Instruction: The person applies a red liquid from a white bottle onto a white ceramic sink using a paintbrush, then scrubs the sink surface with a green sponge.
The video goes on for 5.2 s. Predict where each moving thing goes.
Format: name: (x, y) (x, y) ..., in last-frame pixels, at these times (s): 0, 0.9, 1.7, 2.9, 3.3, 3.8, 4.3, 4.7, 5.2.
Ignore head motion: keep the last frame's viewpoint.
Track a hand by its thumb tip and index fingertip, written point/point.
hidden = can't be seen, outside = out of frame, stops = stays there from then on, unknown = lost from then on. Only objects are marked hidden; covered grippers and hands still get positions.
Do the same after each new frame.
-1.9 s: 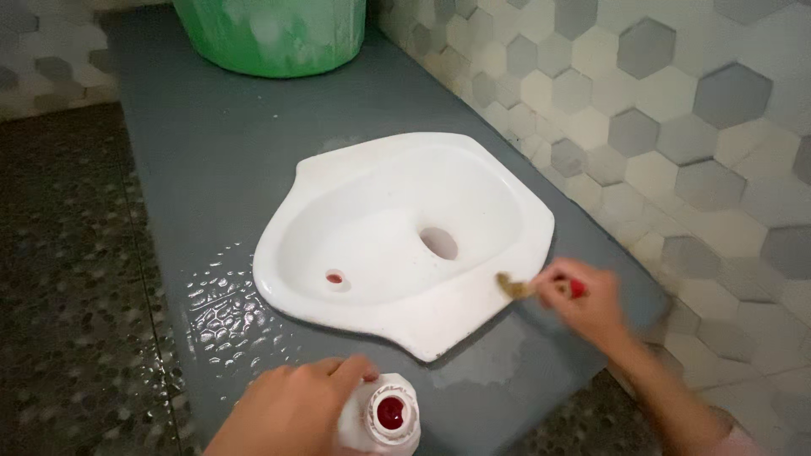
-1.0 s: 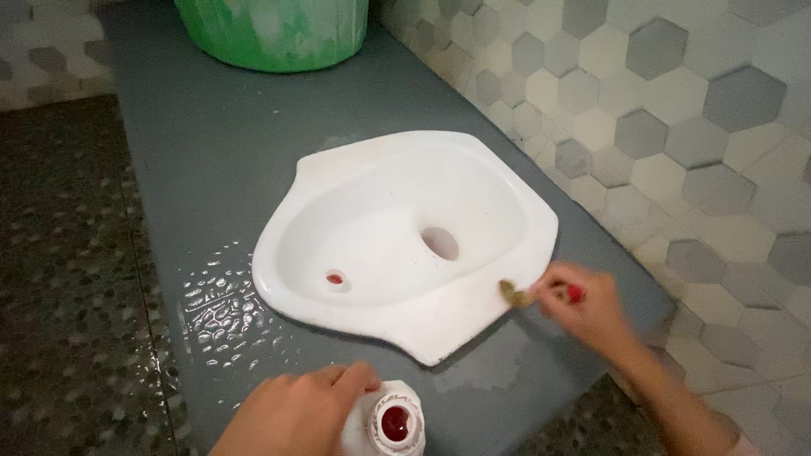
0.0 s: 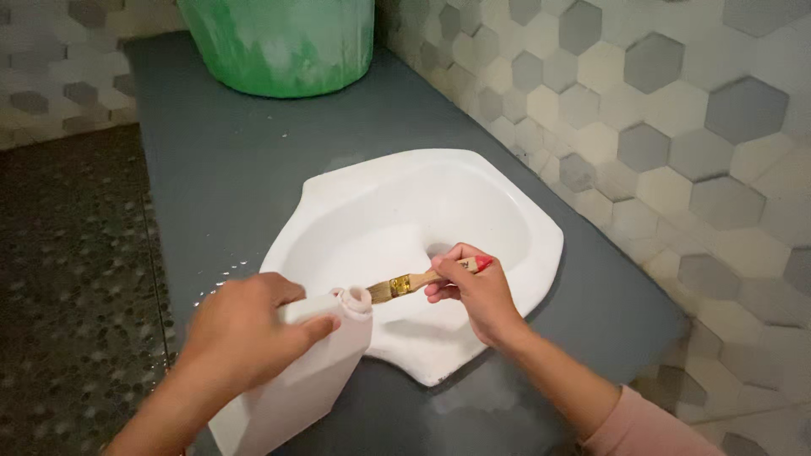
white plastic bottle: (298, 377) (321, 361) (286, 393) (288, 392) (285, 390) (288, 387) stops
wooden paintbrush with red tip: (424, 279) (440, 279) (567, 315) (522, 311) (512, 335) (527, 315) (553, 295) (548, 304) (555, 282)
left hand: (333, 326)/(296, 305) (370, 292)/(337, 271) (262, 421)/(234, 395) (270, 418)/(231, 410) (279, 411)/(234, 403) (276, 402)/(240, 395) (277, 395)/(239, 390) (275, 402)/(237, 396) (272, 404)/(234, 385)
right hand: (439, 259)/(440, 271) (458, 261)/(459, 273) (569, 314)/(568, 312) (521, 305)/(520, 308) (520, 332)/(517, 334) (528, 308)/(526, 312) (558, 292)/(556, 293) (553, 300)/(551, 302) (558, 276)/(561, 282)

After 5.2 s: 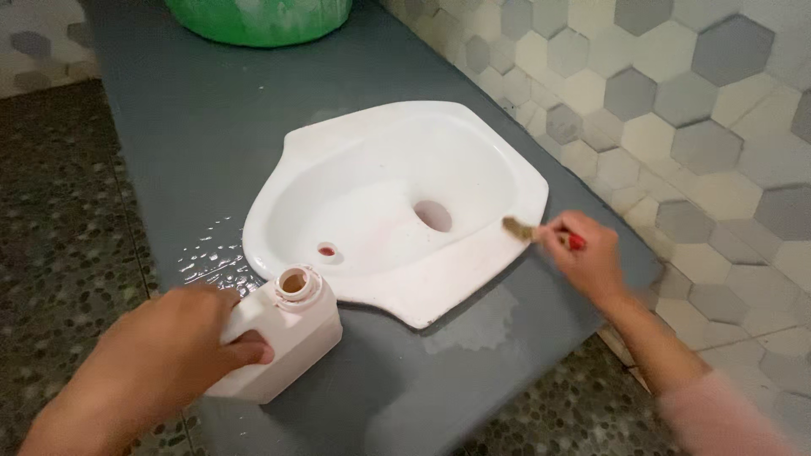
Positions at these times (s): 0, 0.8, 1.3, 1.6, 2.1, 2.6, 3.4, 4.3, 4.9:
white plastic bottle: (281, 338) (294, 340) (297, 339) (297, 340) (302, 341) (300, 342) (309, 331) (308, 336) (309, 327)
wooden paintbrush with red tip: (541, 234) (512, 153) (505, 181) (429, 145) (465, 184) (451, 183) (443, 157) (391, 141) (408, 146)
left hand: (264, 357)/(222, 341) (298, 300)/(251, 286) (300, 330)/(251, 305) (304, 333)/(258, 306) (311, 340)/(267, 307) (312, 340)/(265, 313) (315, 331)/(272, 302) (315, 343)/(271, 314) (321, 334)/(273, 308)
right hand: (545, 228)/(547, 235) (510, 153)/(515, 151) (497, 172)/(504, 172) (430, 147)/(431, 142) (465, 179)/(463, 183) (453, 182)/(455, 183) (435, 152)/(438, 151) (383, 137)/(389, 136) (402, 143)/(400, 144)

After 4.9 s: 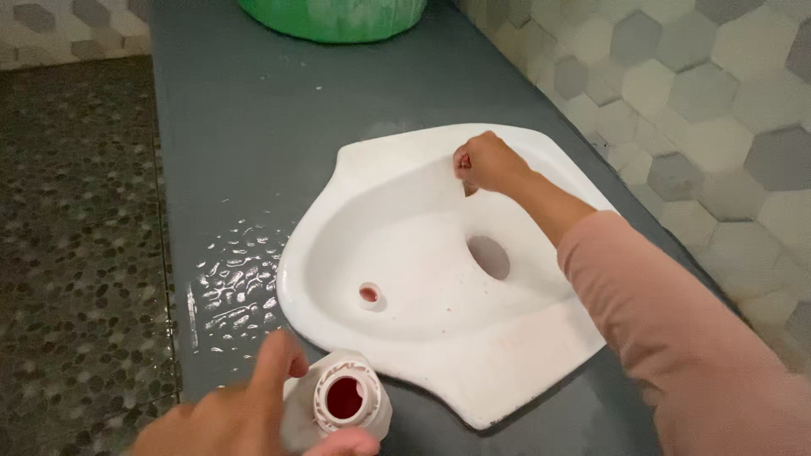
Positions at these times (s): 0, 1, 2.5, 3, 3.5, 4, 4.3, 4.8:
white plastic bottle: (332, 412) (339, 410) (334, 409) (337, 408) (335, 408) (335, 422) (323, 437) (310, 434)
wooden paintbrush with red tip: (468, 179) (454, 157) (462, 178) (457, 190) (454, 208) (460, 230) (390, 261) (397, 265)
left hand: (346, 432)/(291, 372) (368, 429)/(309, 362) (354, 429)/(296, 381) (359, 433)/(298, 377) (371, 424)/(303, 363) (371, 418)/(296, 369) (368, 417)/(290, 370) (337, 431)/(284, 366)
right hand: (462, 175)/(458, 176) (453, 152)/(453, 155) (454, 175)/(452, 178) (447, 184)/(446, 186) (441, 202)/(442, 199) (449, 223)/(455, 224) (392, 259)/(395, 260) (380, 283)/(380, 275)

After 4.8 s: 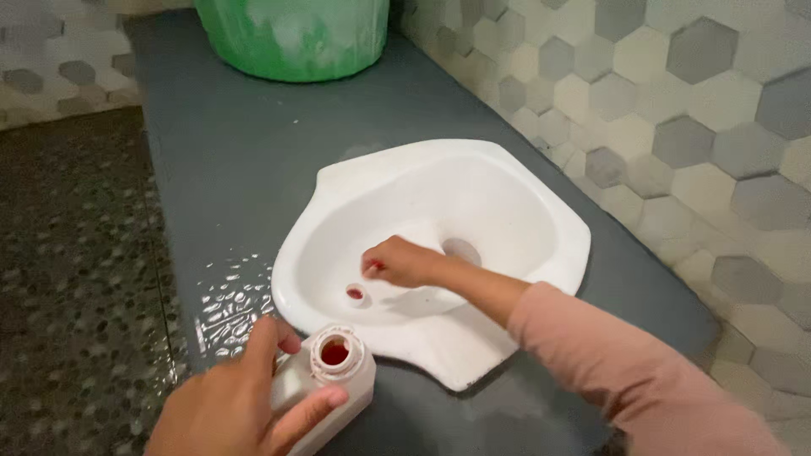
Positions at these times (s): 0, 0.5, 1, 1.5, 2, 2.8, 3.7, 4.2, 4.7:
white plastic bottle: (319, 393) (334, 384) (335, 380) (333, 384) (310, 372) (332, 327) (341, 322) (227, 251) (218, 264)
wooden paintbrush with red tip: (387, 262) (407, 247) (449, 191) (459, 195) (467, 191) (434, 183) (443, 191) (393, 234) (448, 236)
white bottle cap: (356, 295) (374, 286) (375, 273) (377, 254) (381, 225) (348, 255) (355, 253) (204, 165) (181, 192)
left hand: (341, 385)/(293, 342) (352, 410)/(305, 356) (360, 410)/(308, 344) (350, 417)/(303, 349) (311, 337)/(271, 289) (338, 289)/(297, 254) (345, 291)/(309, 255) (208, 218)/(132, 183) (199, 235)/(138, 212)
right hand: (373, 279)/(372, 274) (376, 291)/(378, 277) (421, 239)/(414, 228) (423, 232)/(411, 226) (402, 243)/(382, 203) (368, 269)/(382, 234) (373, 256)/(376, 240) (400, 199)/(388, 214) (453, 218)/(452, 225)

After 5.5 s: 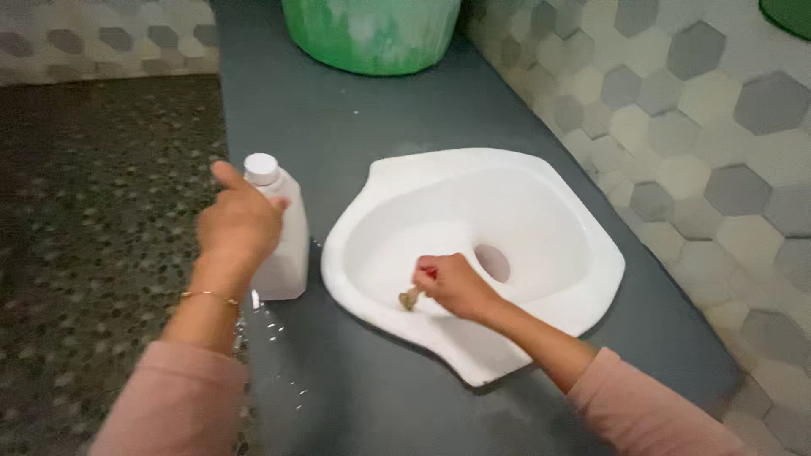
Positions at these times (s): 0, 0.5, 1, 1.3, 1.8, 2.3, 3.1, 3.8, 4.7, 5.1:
white plastic bottle: (281, 237) (260, 244) (267, 240) (267, 238) (262, 239) (260, 238) (270, 231) (240, 235) (130, 265) (179, 358)
wooden paintbrush with red tip: (417, 288) (414, 285) (404, 281) (428, 259) (460, 230) (442, 212) (408, 204) (451, 185) (446, 269) (453, 250)
white bottle cap: (261, 167) (252, 169) (257, 166) (257, 165) (257, 165) (252, 164) (260, 162) (241, 169) (115, 191) (181, 306)
left hand: (282, 199)/(216, 171) (290, 194)/(234, 172) (290, 198)/(236, 174) (292, 198)/(237, 175) (295, 198)/(240, 177) (291, 199)/(240, 179) (292, 200)/(240, 182) (297, 202)/(250, 184) (144, 234)/(92, 207) (176, 338)/(144, 315)
right hand: (426, 277)/(428, 287) (424, 277)/(424, 288) (416, 275)/(417, 285) (450, 247)/(457, 252) (452, 231)/(452, 235) (444, 202)/(437, 208) (418, 214)/(412, 216) (450, 185)/(451, 193) (453, 245)/(452, 252) (452, 249)/(450, 247)

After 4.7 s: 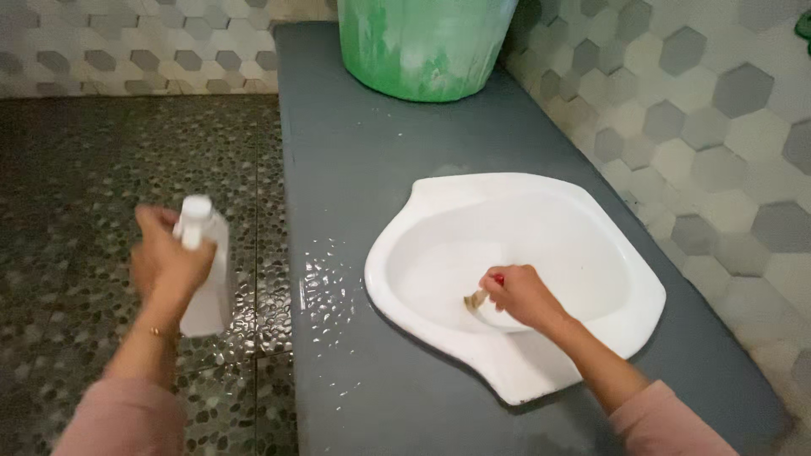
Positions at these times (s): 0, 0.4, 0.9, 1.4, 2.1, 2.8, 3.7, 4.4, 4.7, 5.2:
white plastic bottle: (205, 272) (226, 364) (233, 382) stops
wooden paintbrush with red tip: (483, 293) (491, 274) (500, 289) (493, 309) (277, 308) (258, 331) (260, 335) (256, 339) (253, 349) (262, 348)
white bottle cap: (196, 206) (230, 315) (244, 341) stops
left hand: (208, 246)/(167, 219) (220, 346)/(194, 322) (288, 287)/(273, 270) (362, 282)/(361, 263) (228, 310)/(242, 327) (259, 338)/(258, 336) (269, 343)/(259, 350) (259, 343)/(250, 348) (255, 355)/(244, 353) (261, 354)/(258, 357)
right hand: (491, 269)/(489, 276) (491, 272)/(487, 271) (492, 286)/(495, 295) (495, 297)/(498, 306) (280, 363)/(274, 353) (329, 379)/(296, 323) (347, 378)/(320, 323) stops

